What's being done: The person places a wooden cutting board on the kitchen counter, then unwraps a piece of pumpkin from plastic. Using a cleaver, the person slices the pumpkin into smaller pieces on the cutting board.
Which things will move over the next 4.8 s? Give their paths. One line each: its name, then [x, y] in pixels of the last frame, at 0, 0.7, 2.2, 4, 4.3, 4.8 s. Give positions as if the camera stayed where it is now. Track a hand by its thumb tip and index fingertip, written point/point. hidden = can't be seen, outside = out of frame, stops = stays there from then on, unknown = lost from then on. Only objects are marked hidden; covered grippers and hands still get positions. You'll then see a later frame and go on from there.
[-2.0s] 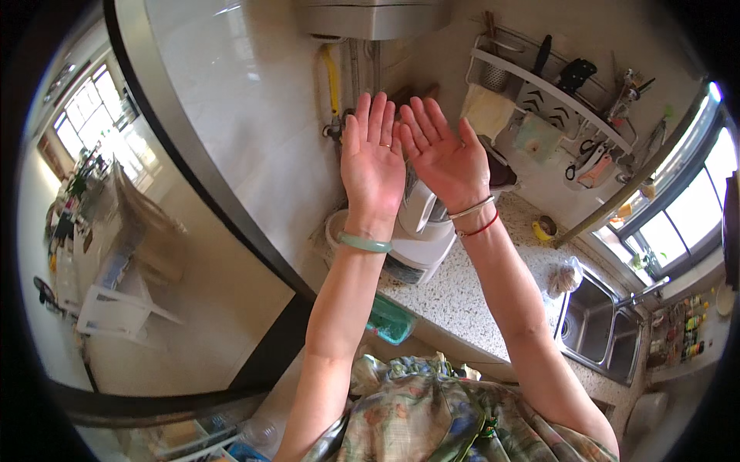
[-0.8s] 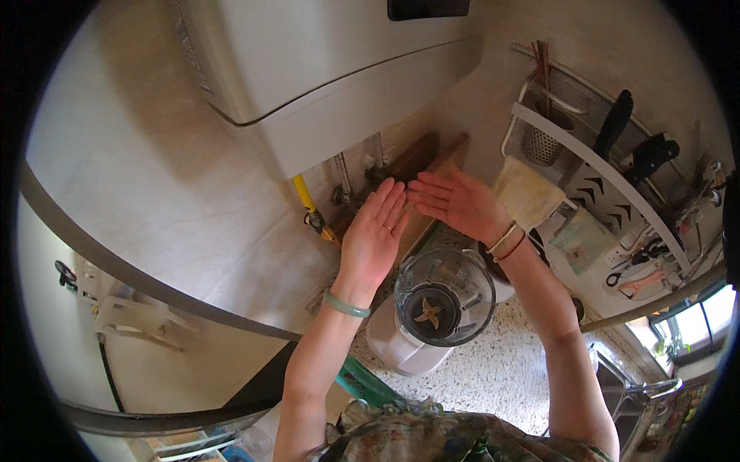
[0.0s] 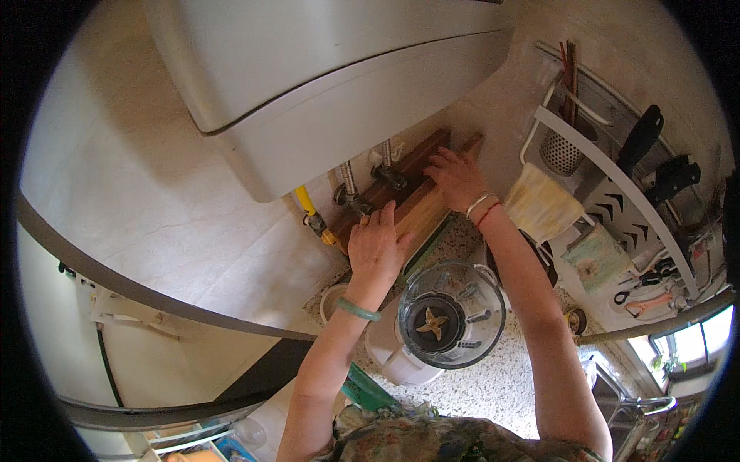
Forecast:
light wooden cutting board: [422, 213] [418, 215] outside outside [492, 445] [493, 417]
left hand: [407, 235]/[391, 200] [398, 246]/[383, 233] outside/[203, 442] [437, 433]/[438, 410] [461, 394]/[456, 383] [471, 366]/[464, 360]
right hand: [443, 186]/[430, 169] [441, 182]/[432, 184] [314, 399]/[276, 399] outside [541, 457]/[543, 446] [529, 439]/[539, 431]

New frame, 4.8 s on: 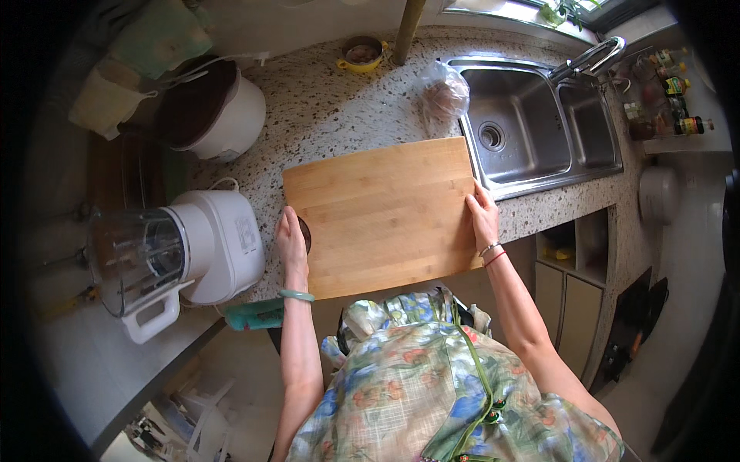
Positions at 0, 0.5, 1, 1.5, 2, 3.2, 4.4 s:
left hand: [288, 207]/[296, 203] [291, 198]/[292, 199] [292, 197]/[295, 200] [297, 197]/[298, 198] [303, 201]/[312, 185] [58, 363]/[36, 292] [64, 217]/[67, 206]
right hand: [467, 197]/[471, 179] [465, 192]/[470, 175] [466, 191]/[471, 174] [465, 192]/[472, 174] [482, 172]/[465, 158] [37, 227]/[40, 229] [68, 165]/[76, 184]

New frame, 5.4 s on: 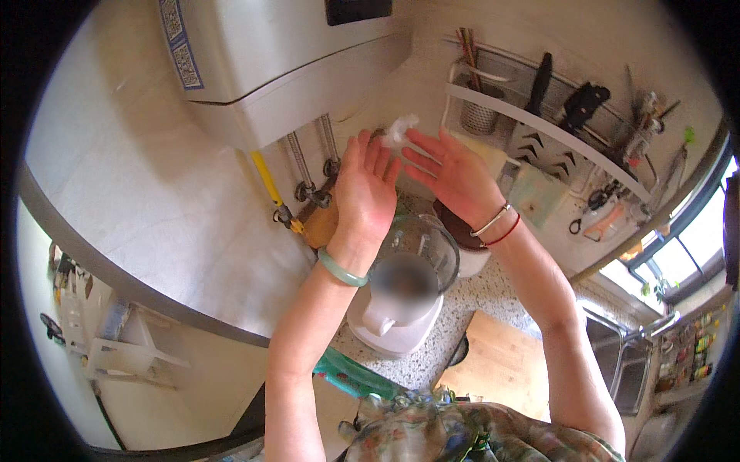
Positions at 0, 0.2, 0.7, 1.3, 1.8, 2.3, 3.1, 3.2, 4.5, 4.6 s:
white mesh strainer liner: [399, 129] [435, 139] [565, 332] [589, 414] [602, 417] [611, 423] [622, 395] [622, 392] [566, 376] [560, 375]
left hand: [351, 138]/[370, 131] [365, 150]/[394, 136] [524, 321]/[552, 301] [587, 393]/[594, 388] [601, 412]/[602, 405] [607, 414]/[607, 415] [619, 394]/[615, 393] [617, 391]/[614, 391] [560, 372]/[557, 371] [557, 370]/[554, 371]
right hand: [445, 128]/[413, 132] [489, 154]/[447, 147] [593, 349]/[572, 328] [601, 430]/[596, 412] [605, 433]/[602, 421] [624, 437]/[618, 427] [617, 413]/[623, 403] [619, 409]/[625, 400] [575, 371]/[573, 373] [567, 371]/[565, 373]

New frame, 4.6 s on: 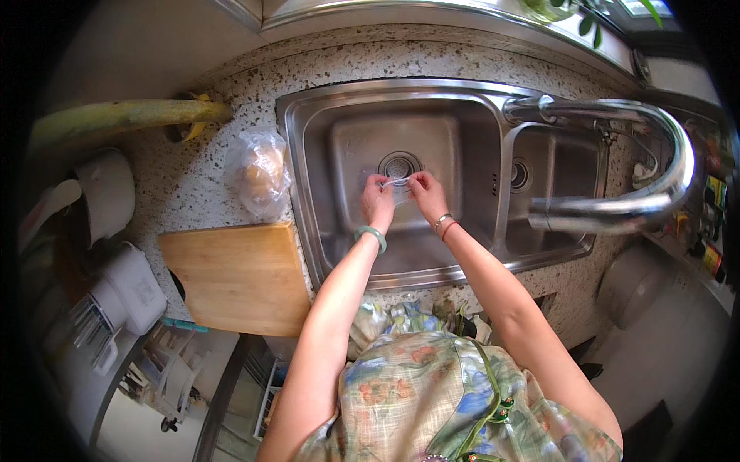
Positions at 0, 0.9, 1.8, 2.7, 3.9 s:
white mesh strainer liner: [398, 188] [393, 187] [409, 228] [425, 272] [421, 300]
metal sink strainer basket: [399, 169] [399, 173] [405, 215] [418, 268] [409, 274]
left hand: [389, 183]/[384, 183] [390, 184]/[383, 180] [399, 212]/[391, 192] [435, 280]/[410, 255] [418, 274]/[416, 248]
right hand: [409, 179]/[408, 181] [405, 191]/[403, 188] [428, 230]/[423, 221] [428, 256]/[441, 246] [460, 317]/[464, 308]

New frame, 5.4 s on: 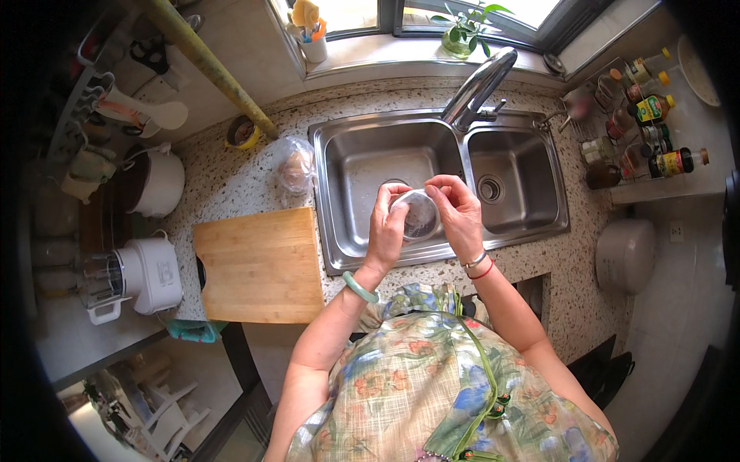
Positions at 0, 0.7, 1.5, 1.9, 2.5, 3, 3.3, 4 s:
white mesh strainer liner: [416, 213] [427, 208] [419, 210] [410, 196] [410, 198] [405, 201] [400, 198] [396, 203]
metal sink strainer basket: [416, 214] [424, 208] [419, 210] [410, 206] [410, 208] [407, 209] [402, 208] [396, 204]
left hand: [401, 199]/[408, 191] [415, 208]/[406, 188] [396, 197]/[398, 188] [407, 196]/[403, 182] [407, 202]/[402, 190] [400, 204]/[399, 194] [398, 202]/[395, 193] [397, 198]/[394, 192]
right hand: [429, 189]/[428, 187] [440, 191]/[430, 179] [427, 200]/[421, 179] [419, 206]/[416, 178] [424, 205]/[413, 179] [423, 191]/[421, 187] [424, 197]/[425, 197] [431, 189]/[427, 183]

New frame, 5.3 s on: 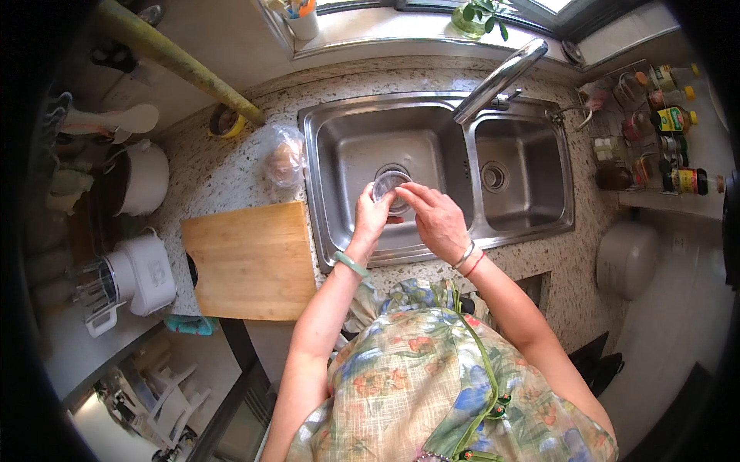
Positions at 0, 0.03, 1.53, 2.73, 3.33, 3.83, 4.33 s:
right hand: [417, 212]/[401, 190] [417, 214]/[401, 191] [404, 183]/[404, 188] stops

